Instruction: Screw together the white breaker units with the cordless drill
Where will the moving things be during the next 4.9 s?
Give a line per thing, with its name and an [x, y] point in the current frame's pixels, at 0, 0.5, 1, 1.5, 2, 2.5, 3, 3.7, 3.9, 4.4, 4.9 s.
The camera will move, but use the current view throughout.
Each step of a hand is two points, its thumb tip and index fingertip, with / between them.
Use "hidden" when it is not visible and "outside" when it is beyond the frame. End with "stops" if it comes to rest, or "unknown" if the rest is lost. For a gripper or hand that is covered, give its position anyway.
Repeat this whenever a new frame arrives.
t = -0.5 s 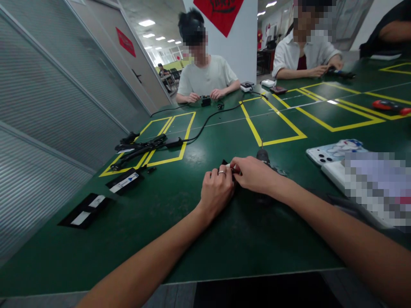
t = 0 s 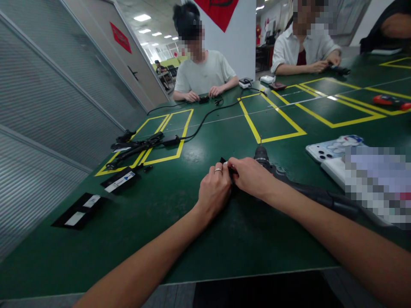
white breaker unit: [227, 168] [226, 167] [229, 172] [222, 178] [221, 177] [221, 176] [221, 175] [227, 174] [229, 173] [236, 154] [240, 154]
black base plate: [223, 162] [222, 162] [223, 162] [211, 177] [211, 177] [211, 177] [211, 177] [221, 167] [223, 166] [220, 166] [147, 203]
small black clip: hidden hidden [234, 168] [223, 168] [216, 167] [178, 162] stops
left hand: [227, 177]/[227, 167] [228, 177]/[227, 168] [230, 180]/[228, 163] [224, 171]/[227, 168] [213, 170]/[217, 168] [177, 162]/[175, 160] [175, 155]/[174, 152] [222, 176]/[227, 160] [224, 176]/[229, 163] [215, 164]/[217, 165] [141, 205]/[138, 201]
right hand: [236, 172]/[232, 170] [235, 172]/[231, 171] [237, 170]/[235, 172] [228, 176]/[226, 176] [226, 169]/[222, 165] [229, 168]/[226, 164] [227, 171]/[226, 161] [226, 186]/[226, 159] [227, 183]/[227, 156] [236, 160]/[242, 139] [237, 159]/[246, 137]

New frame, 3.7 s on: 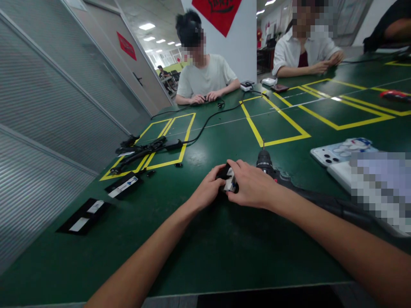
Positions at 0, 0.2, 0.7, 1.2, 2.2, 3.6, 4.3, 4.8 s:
white breaker unit: [230, 180] [231, 178] [239, 159] [242, 160] [139, 212] hidden [145, 211] [149, 207]
black base plate: [223, 174] [225, 173] [222, 173] [149, 209] hidden hidden [155, 212] [159, 208]
left hand: [224, 182]/[229, 164] [227, 181]/[231, 167] [217, 169]/[220, 170] [143, 211]/[141, 207] [146, 221]/[148, 213] unknown
right hand: [229, 191]/[228, 164] [229, 188]/[229, 161] [238, 165]/[244, 144] [239, 165]/[249, 142] [132, 228]/[143, 188] [187, 181]/[189, 177] [180, 171]/[178, 172] [188, 171]/[184, 172]

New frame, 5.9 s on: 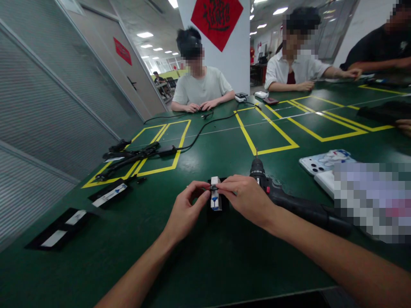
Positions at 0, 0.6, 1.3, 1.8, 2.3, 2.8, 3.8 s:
black base plate: [222, 201] [211, 201] [210, 202] [211, 205] [223, 199] [220, 198] [216, 198]
small black clip: [213, 187] [213, 190] [215, 188] [214, 190] [218, 190] [218, 191] [219, 194]
right hand: [219, 191]/[214, 190] [222, 195]/[213, 194] [222, 196]/[216, 193] [221, 198]/[216, 196] [224, 197]/[220, 200] [224, 188]/[220, 190] [225, 192]/[222, 195]

